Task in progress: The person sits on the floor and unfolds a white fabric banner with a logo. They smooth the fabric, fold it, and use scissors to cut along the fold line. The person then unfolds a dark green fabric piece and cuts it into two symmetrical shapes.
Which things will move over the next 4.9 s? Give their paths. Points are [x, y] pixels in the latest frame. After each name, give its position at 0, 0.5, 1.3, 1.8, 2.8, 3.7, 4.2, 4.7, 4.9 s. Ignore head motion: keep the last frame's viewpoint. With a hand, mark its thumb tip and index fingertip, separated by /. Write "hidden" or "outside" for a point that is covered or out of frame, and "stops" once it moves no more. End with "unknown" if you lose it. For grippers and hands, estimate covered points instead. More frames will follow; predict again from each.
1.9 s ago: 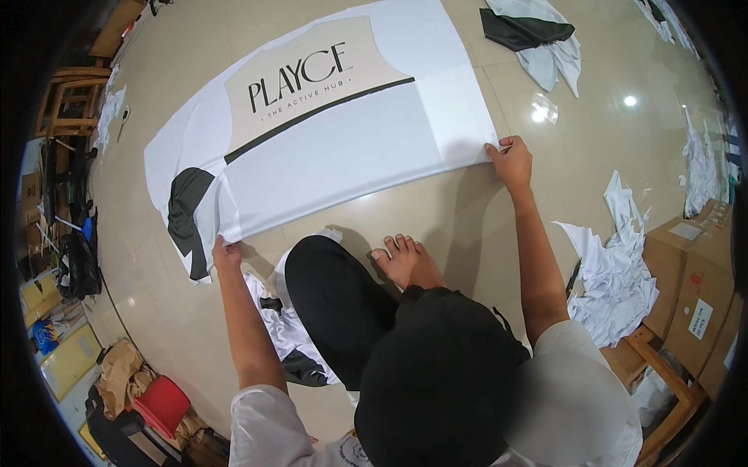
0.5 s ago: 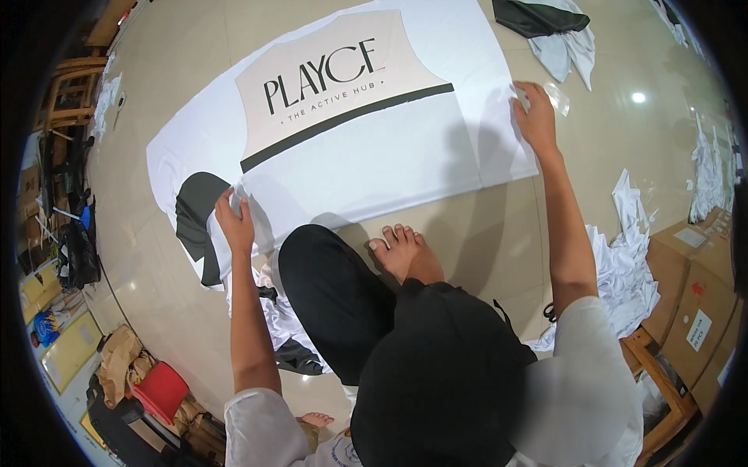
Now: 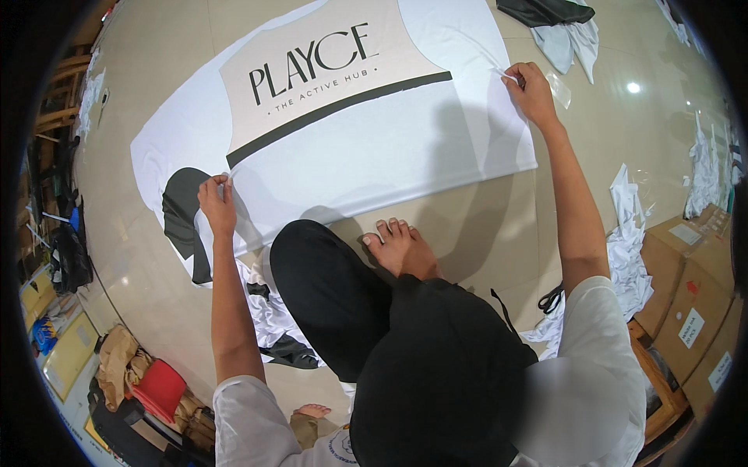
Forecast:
left hand: [228, 181]/[222, 178] [225, 184]/[219, 177] [354, 76]/[347, 52] [351, 76]/[339, 51] [270, 202]/[244, 188] [273, 194]/[247, 179] stops
right hand: [506, 79]/[510, 72] [512, 85]/[514, 75] [385, 79]/[371, 65] [384, 77]/[372, 55] [478, 158]/[503, 131] [485, 152]/[514, 131] stops

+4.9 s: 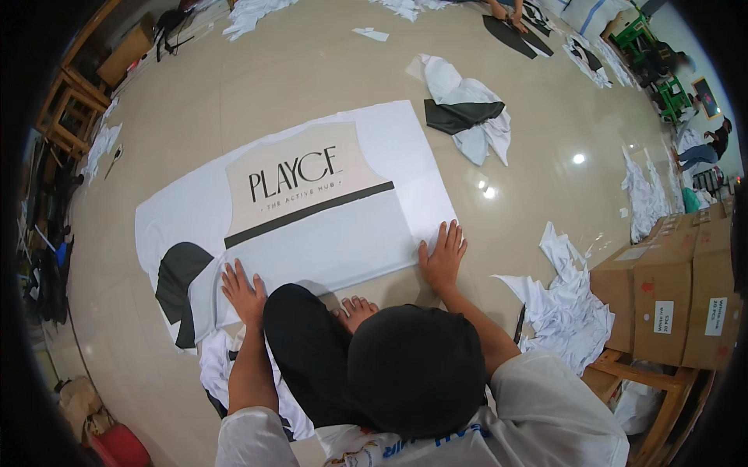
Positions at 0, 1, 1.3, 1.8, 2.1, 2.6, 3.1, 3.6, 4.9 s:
white fabric with PLAYCE logo and dark green panels: [302, 214] [302, 214] [302, 214] [302, 214] [302, 214] [302, 214] [302, 214] [302, 214] [311, 190]
right hand: [424, 245]/[446, 224] [431, 242]/[451, 222] [430, 243]/[451, 223] [430, 243]/[451, 224] [429, 244]/[450, 225] [428, 244]/[450, 225] [428, 245]/[449, 225] [427, 246]/[448, 227] [470, 97]/[478, 91]

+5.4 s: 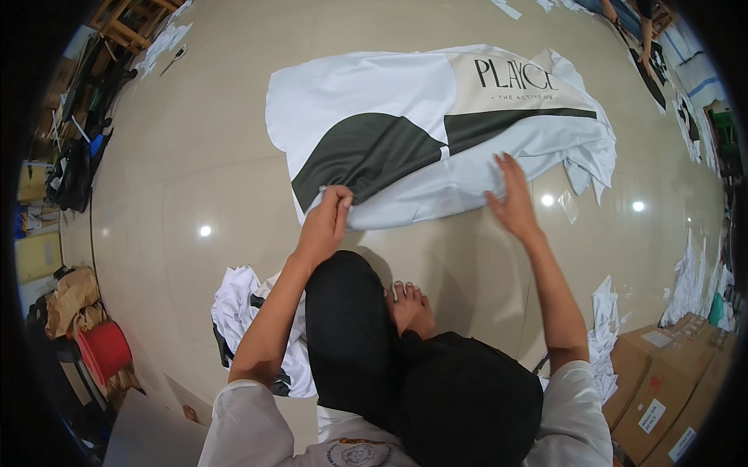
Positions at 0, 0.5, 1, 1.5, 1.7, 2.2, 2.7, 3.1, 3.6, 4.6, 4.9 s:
white fabric with PLAYCE logo and dark green panels: [427, 134] [435, 151] [434, 187] [433, 190] [434, 193] [429, 197] [437, 187] [434, 180] [428, 166] stops
left hand: [350, 207]/[349, 202] [348, 277]/[360, 262] [320, 327]/[330, 315] [312, 324]/[324, 314] [305, 315]/[314, 307] [291, 324]/[297, 313] [272, 299]/[277, 296] [243, 265]/[246, 259] [273, 165]/[271, 165] [276, 163]/[273, 164] [284, 179]/[270, 178]
right hand: [494, 191]/[498, 156] [514, 222]/[505, 209] [548, 284]/[546, 278] [482, 301]/[480, 285] [495, 290]/[494, 280] [525, 298]/[518, 281] [537, 269]/[536, 259] [551, 225]/[551, 219] [495, 137]/[506, 132] [491, 128]/[503, 127] [503, 129]/[514, 122]

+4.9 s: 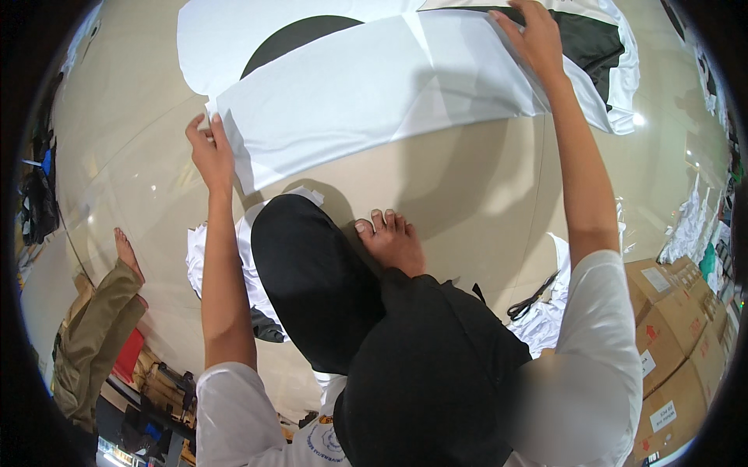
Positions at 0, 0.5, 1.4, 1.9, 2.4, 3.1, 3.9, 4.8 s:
left hand: [217, 117]/[204, 118] [237, 160]/[219, 159] [223, 164]/[208, 158] [210, 117]/[191, 127] [205, 117]/[200, 124] [266, 139]/[241, 115] [244, 137]/[225, 112] [263, 83]/[250, 69]
right hand: [502, 17]/[517, 10] [585, 97]/[611, 123] [598, 82]/[617, 87] [470, 46]/[468, 34] [461, 27]/[466, 20] [464, 86]/[467, 67] [478, 147]/[473, 133] [500, 48]/[504, 44]

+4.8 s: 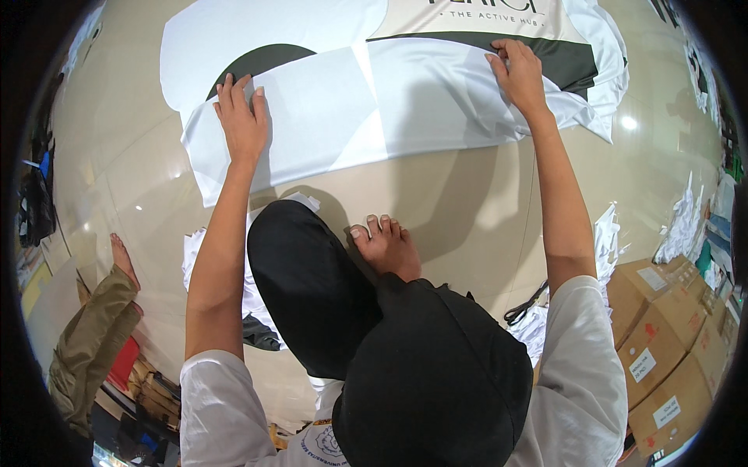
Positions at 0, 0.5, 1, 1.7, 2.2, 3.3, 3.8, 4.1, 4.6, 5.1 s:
black scissors: [529, 302] [529, 302] [529, 302] [539, 289] [522, 303] [418, 231] [402, 210] [396, 199] [396, 194] [396, 193]
left hand: [260, 90]/[248, 76] [249, 88]/[244, 85] [286, 85]/[271, 59] [373, 75]/[360, 40] [320, 82]/[298, 59] [307, 101]/[271, 86] [308, 104]/[270, 89] unknown
right hand: [492, 55]/[496, 51] [490, 49]/[494, 46] [514, 73]/[523, 62] [536, 277]/[554, 279] [503, 310]/[510, 310] [418, 244]/[421, 255] [397, 226]/[400, 236] [391, 219]/[394, 231] stops

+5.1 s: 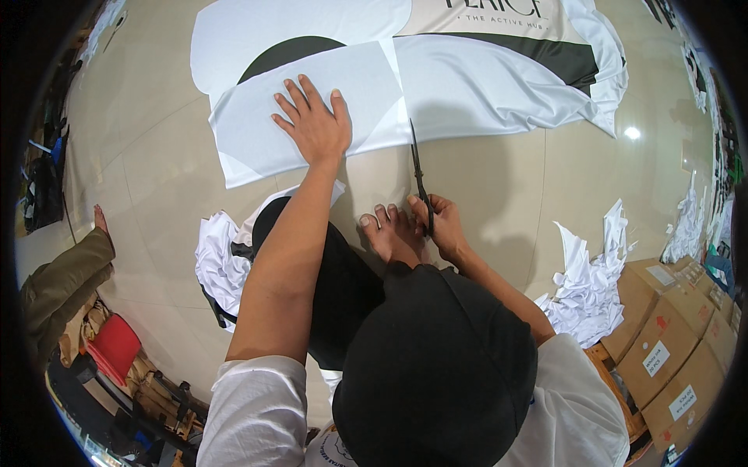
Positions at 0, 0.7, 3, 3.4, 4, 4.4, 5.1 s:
black scissors: [420, 177] [419, 181] [415, 151] [415, 144] [421, 155] [419, 154] [411, 128]
right hand: [411, 199]/[417, 215] [412, 205]/[415, 218] [407, 172]/[412, 185] [408, 166]/[416, 182] [416, 178]/[424, 193] [413, 178]/[420, 192] [403, 148]/[412, 164]

